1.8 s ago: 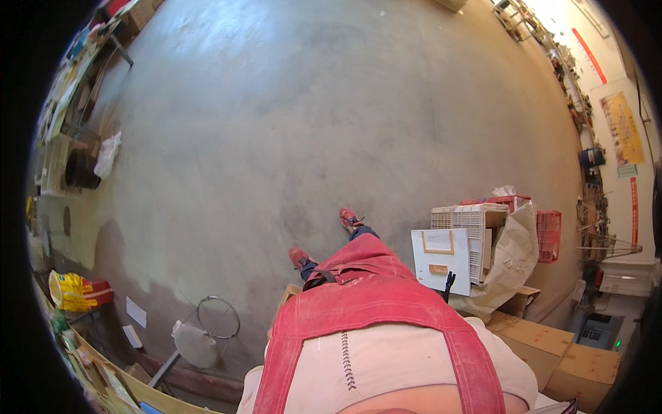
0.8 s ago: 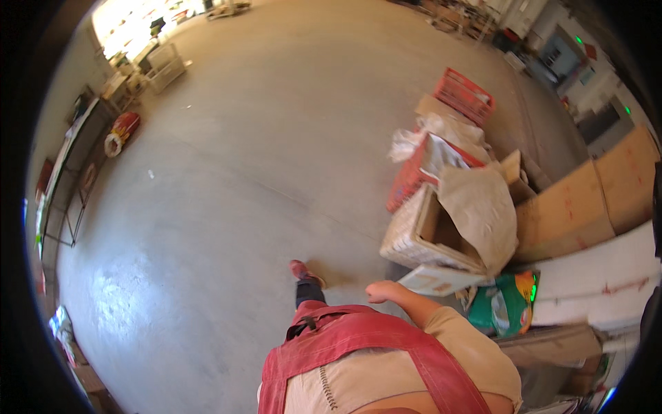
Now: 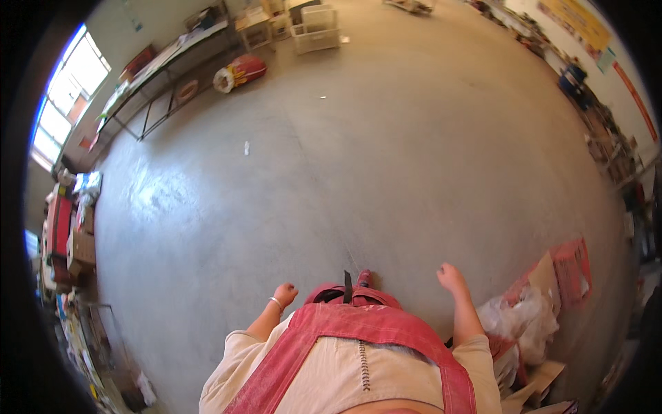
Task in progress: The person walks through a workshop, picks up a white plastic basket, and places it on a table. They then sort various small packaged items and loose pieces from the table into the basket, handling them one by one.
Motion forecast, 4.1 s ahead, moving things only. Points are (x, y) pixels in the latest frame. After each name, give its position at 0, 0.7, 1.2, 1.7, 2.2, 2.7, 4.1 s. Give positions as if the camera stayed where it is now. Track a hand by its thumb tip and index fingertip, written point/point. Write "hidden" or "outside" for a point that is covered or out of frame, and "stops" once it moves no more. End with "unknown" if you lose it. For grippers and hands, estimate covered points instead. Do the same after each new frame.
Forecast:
white plastic basket: (319, 20) (319, 20) (319, 20) (319, 20) (319, 20) (319, 20) outside
left hand: (295, 290)/(292, 289) (274, 160)/(274, 165) (280, 114)/(279, 119) (280, 80)/(279, 85) (283, 50)/(282, 53) (281, 40)/(280, 43) (329, 35)/(329, 40)
right hand: (436, 274)/(441, 271) (407, 155)/(410, 165) (385, 78)/(390, 84) (368, 57)/(371, 62) (370, 27)/(372, 28) (318, 11)/(319, 14) outside

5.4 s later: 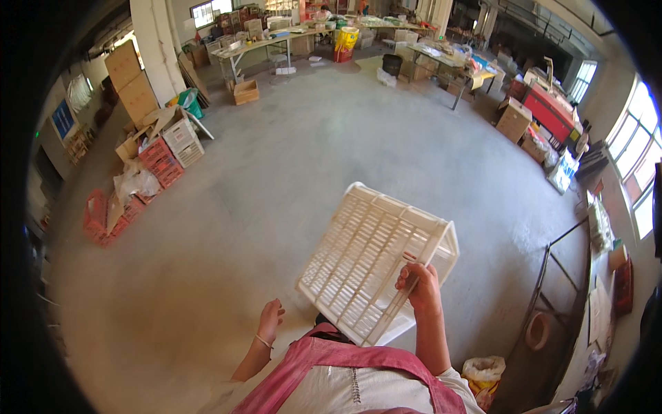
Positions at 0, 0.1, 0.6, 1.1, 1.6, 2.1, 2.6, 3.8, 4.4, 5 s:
white plastic basket: (378, 264) (373, 225) (377, 147) (371, 101) (393, 81) (380, 56) (357, 45) (359, 26) (376, 20) (387, 17)
left hand: (276, 297)/(281, 297) (283, 258)/(290, 260) (314, 147)/(318, 155) (312, 121)/(311, 123) (363, 53)/(366, 53) (367, 39)/(368, 40) (359, 29)/(359, 30) (359, 16)/(359, 16) (375, 10)/(375, 11) (389, 8)/(390, 9)
right hand: (414, 259)/(409, 251) (409, 220)/(404, 212) (399, 124)/(396, 121) (383, 75)/(382, 74) (382, 54)/(385, 56) (369, 34)/(372, 36) (362, 27)/(363, 29) (386, 47)/(387, 50) (394, 32)/(396, 33) (399, 34)/(400, 35)

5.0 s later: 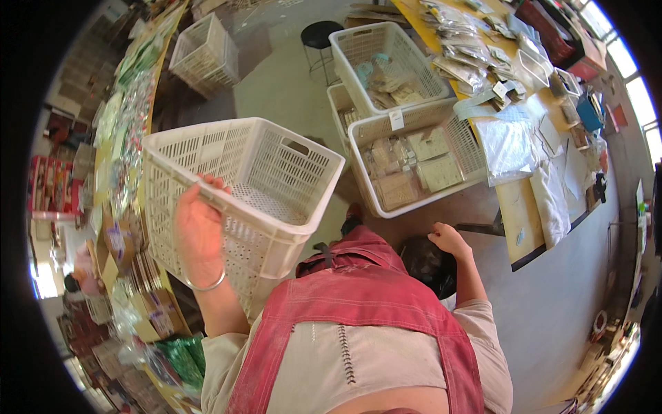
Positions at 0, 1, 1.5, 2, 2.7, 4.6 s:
white plastic basket: (240, 202) (267, 17) (350, 213) (350, 206) (367, 86) outside
left hand: (194, 188)/(201, 178) outside (346, 197)/(355, 193) (353, 210)/(359, 207) (368, 96)/(377, 99) (362, 1)/(363, 4)
right hand: (429, 234)/(432, 229) (334, 166)/(341, 168) (313, 332)/(318, 330) (289, 312)/(294, 311) (315, 256)/(317, 261) (354, 28)/(361, 34)

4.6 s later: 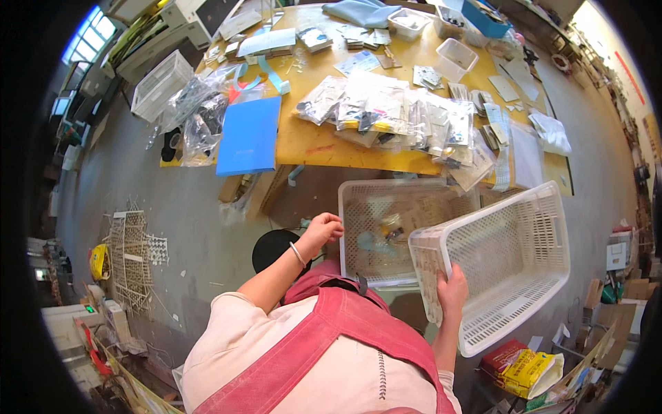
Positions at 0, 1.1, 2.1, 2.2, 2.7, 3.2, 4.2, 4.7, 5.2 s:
clear bag of wooden cutout sheets: (321, 100) (319, 102) (363, 130) (386, 161) (417, 213) (413, 190) (451, 266) hidden hidden
bagged wooden kit with pink and yellow parts: (355, 103) (355, 103) (355, 103) (355, 103) (380, 116) (387, 98) (463, 260) hidden hidden
bagged wooden kits with blue and yellow parts: hidden hidden hidden hidden (348, 90) (348, 90) (348, 90) (363, 108) (364, 112)
left hand: (338, 226)/(340, 225) (309, 123)/(319, 106) (327, 105)/(337, 108) (345, 123)/(354, 126) (367, 109)/(353, 107) (374, 104)/(377, 107) (325, 112)/(326, 116) (351, 102)/(338, 100) (349, 95)/(344, 98)
right hand: (440, 273)/(448, 266) (449, 229)/(480, 224) (378, 185)/(385, 180) (390, 180)/(394, 175) (419, 218)/(430, 222) (415, 198)/(425, 198) (462, 262)/(461, 262) (476, 275)/(480, 280) (436, 140)/(438, 137)

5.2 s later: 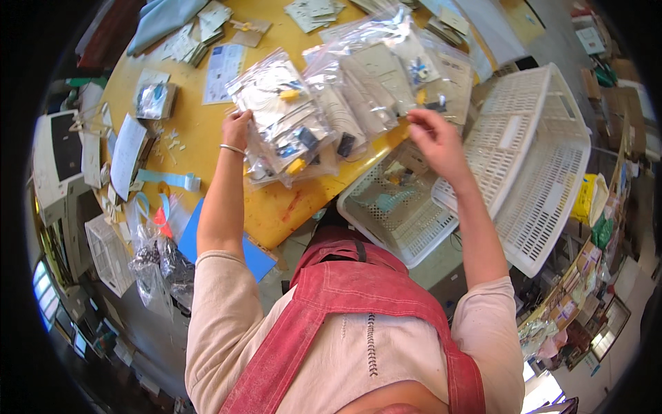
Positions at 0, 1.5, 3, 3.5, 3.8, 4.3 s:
bagged wooden kits with blue and yellow parts: (284, 114) (503, 182) (504, 210) stops
bagged wooden kits with pink and black parts: (336, 114) hidden (287, 148) (299, 171) (342, 230) (484, 226)
left hand: (250, 110)/(249, 116) (429, 238)/(429, 190) (290, 164)/(260, 156) (301, 195)/(284, 182) (331, 226)/(340, 191) (496, 253)/(496, 229)
right hand: (417, 126)/(414, 114) (529, 233)/(531, 203) (329, 170)/(338, 166) (309, 194)/(311, 179) (362, 237)/(357, 222) (563, 276)/(574, 249)

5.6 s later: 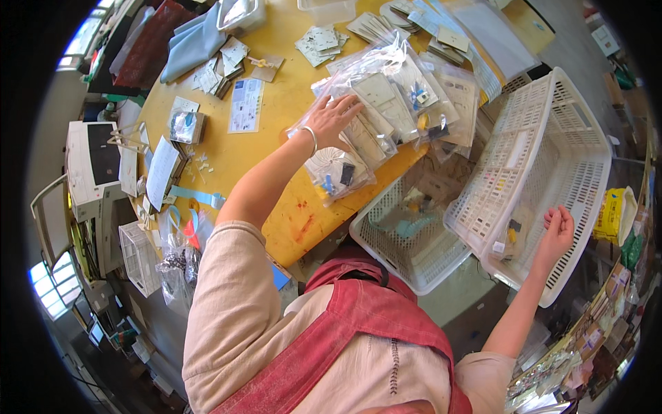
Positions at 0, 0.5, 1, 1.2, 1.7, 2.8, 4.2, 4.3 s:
white plastic basket: (535, 181) (535, 181) (535, 181) (535, 181) (526, 187) (528, 202) (526, 197) (526, 196)
bagged wooden kits with black parts: (343, 155) (320, 197) (313, 224) (315, 189) (538, 224) (505, 234) hidden hidden
bagged wooden kit with spiral pattern: hidden (356, 132) (356, 132) (356, 132) (356, 132) (356, 132) (528, 261) (520, 254)
left hand: (347, 145)/(359, 104) (311, 182)/(306, 161) (302, 240)/(301, 232) (296, 202)/(297, 195) (542, 218)/(527, 212) (367, 127)/(387, 93) (523, 242)/(526, 231) (507, 239)/(507, 229)
right hand: (552, 212)/(553, 207) (355, 218)/(363, 209) (344, 230)/(347, 225) (418, 238)/(420, 228) (528, 280)/(530, 279) (524, 289)/(521, 291) stops

